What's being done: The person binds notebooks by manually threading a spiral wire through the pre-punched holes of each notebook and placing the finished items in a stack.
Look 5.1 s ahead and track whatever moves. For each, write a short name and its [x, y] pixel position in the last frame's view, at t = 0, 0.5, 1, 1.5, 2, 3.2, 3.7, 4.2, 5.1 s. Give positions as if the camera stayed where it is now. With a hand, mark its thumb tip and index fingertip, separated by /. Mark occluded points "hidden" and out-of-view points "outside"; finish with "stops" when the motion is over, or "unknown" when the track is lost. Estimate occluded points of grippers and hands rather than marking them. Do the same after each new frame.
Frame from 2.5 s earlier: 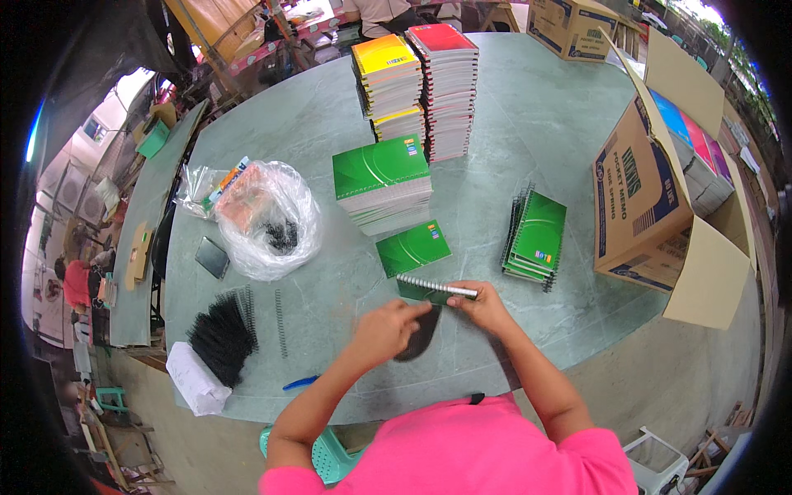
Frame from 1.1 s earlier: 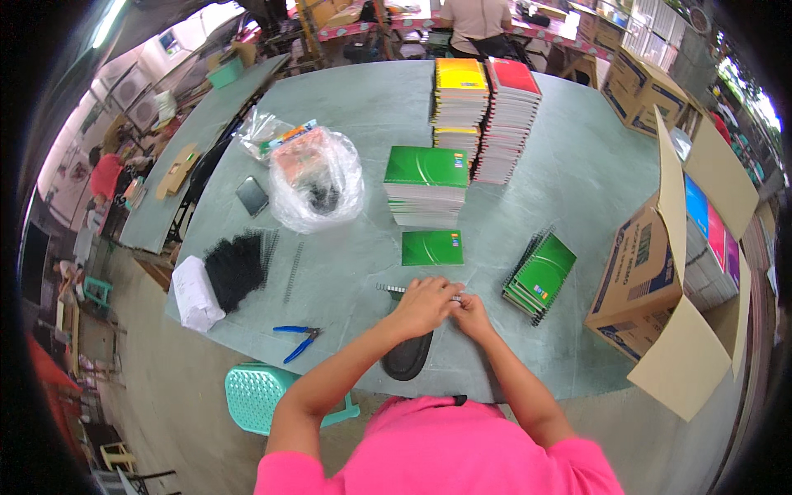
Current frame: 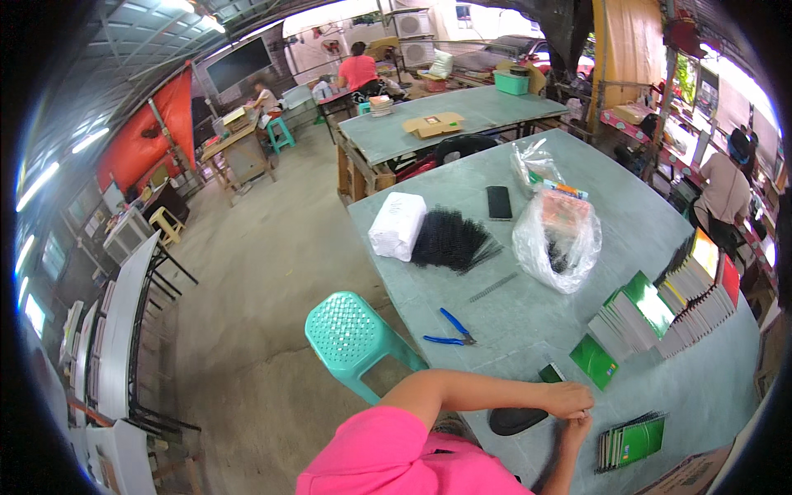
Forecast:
green spiral notebook: [556, 377] [557, 389] [617, 434] [642, 441] stops
green notebook: [594, 361] [594, 361] [594, 361] [587, 362] [592, 364] [586, 379] [587, 376] [585, 370] [592, 372]
black spiral coil: [493, 287] [493, 287] [493, 287] [493, 287] [493, 287] [545, 329] [563, 336] [553, 333] [569, 333]
left hand: [578, 418]/[577, 412] [562, 411]/[574, 404] [559, 438]/[579, 433] [562, 359]/[574, 351] [564, 360]/[574, 353] [551, 328]/[559, 327] [566, 349]/[563, 347] [562, 352]/[565, 344] [539, 385]/[547, 368]
right hand: [567, 410]/[564, 409] [559, 415]/[564, 412] [611, 443]/[616, 440] [627, 447]/[653, 444] [574, 380]/[587, 365] [579, 371]/[581, 369] [575, 363]/[577, 360] [572, 354]/[577, 352] [570, 356]/[580, 349]

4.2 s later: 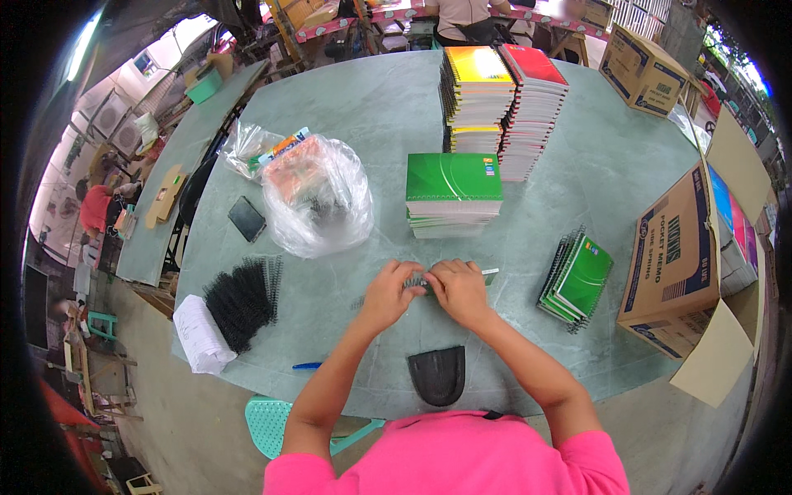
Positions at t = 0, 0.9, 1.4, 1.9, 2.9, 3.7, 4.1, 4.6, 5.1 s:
green notebook: [455, 281] [464, 276] [462, 282] [457, 277] [451, 287] [462, 298] [451, 300] [590, 271] [578, 274]
black rubber pad: [437, 375] [437, 375] [429, 310] [425, 272] [446, 360] stops
black spiral coil: [386, 293] [400, 281] [407, 275] [444, 273] [442, 279] [451, 289] [445, 292] hidden hidden
left hand: [417, 287]/[413, 276] [431, 331]/[421, 312] [416, 302]/[423, 273] [413, 286]/[419, 259] [451, 342]/[454, 326] [470, 307]/[465, 291] [485, 311]/[488, 302] [484, 283]/[482, 261] [471, 277]/[476, 266]
right hand: [428, 281]/[431, 273] [428, 283]/[430, 269] [467, 284]/[466, 275] [466, 284]/[465, 274] [464, 293]/[461, 286] [473, 304]/[470, 297] [476, 307]/[473, 297] [565, 302]/[566, 279] [553, 304]/[559, 287]

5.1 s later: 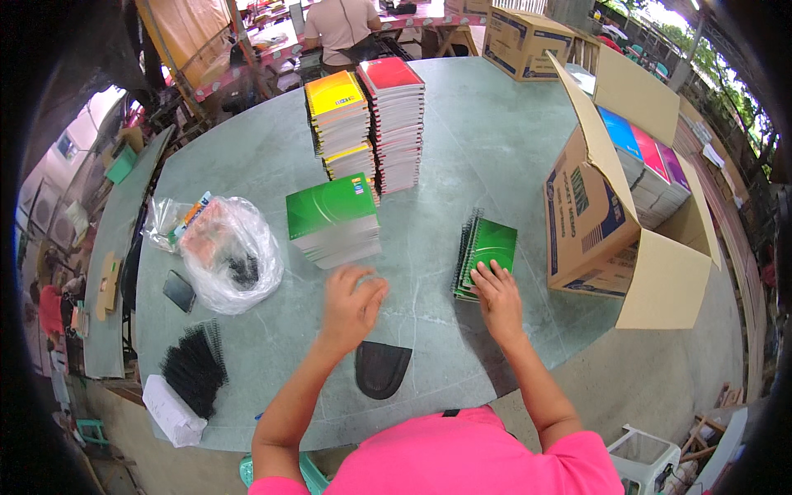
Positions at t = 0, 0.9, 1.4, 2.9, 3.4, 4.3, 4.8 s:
green notebook: hidden [402, 321] [405, 308] [390, 303] [390, 309] [391, 308] [389, 302]
black spiral coil: hidden hidden [221, 328] [337, 321] [344, 354] [337, 319] [335, 314]
left hand: [376, 291]/[376, 279] [330, 326]/[328, 318] [233, 334]/[226, 330] [342, 315]/[341, 312] [339, 304]/[352, 324] [338, 318]/[336, 317] [342, 317]/[341, 316]
right hand: [474, 291]/[475, 273] [398, 327]/[394, 323] [397, 311]/[394, 310] [362, 307]/[361, 301] [363, 315]/[361, 309] [354, 316]/[351, 304] [369, 310]/[367, 306]

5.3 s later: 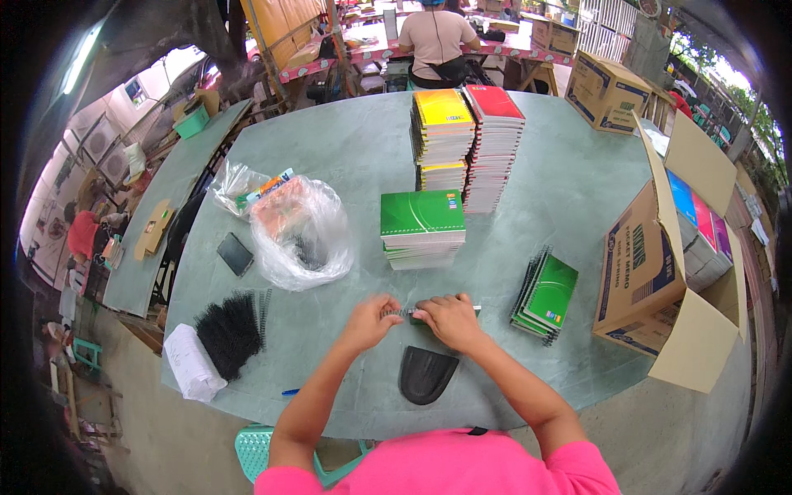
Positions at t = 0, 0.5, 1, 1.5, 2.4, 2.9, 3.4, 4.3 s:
green notebook: [444, 314] [438, 315] [436, 315] [440, 321] [436, 327] [435, 328] [432, 326] [423, 321]
black rubber pad: [427, 374] [399, 307] [402, 299] [419, 309] [428, 365] stops
black spiral coil: [392, 313] [408, 311] [423, 309] [436, 316] [400, 322] [401, 324] [398, 321] [405, 316]
left hand: [398, 322]/[392, 312] [402, 335]/[396, 313] [400, 314]/[404, 293] [412, 316]/[421, 296] [431, 332]/[433, 319] [430, 332]/[428, 322] [430, 327]/[427, 318] outside
right hand: [423, 317]/[425, 311] [452, 315]/[451, 309] [444, 318]/[444, 311] [444, 327]/[441, 317] [444, 329]/[441, 317] [444, 329]/[441, 323] [441, 326]/[435, 321] [437, 317]/[438, 314]

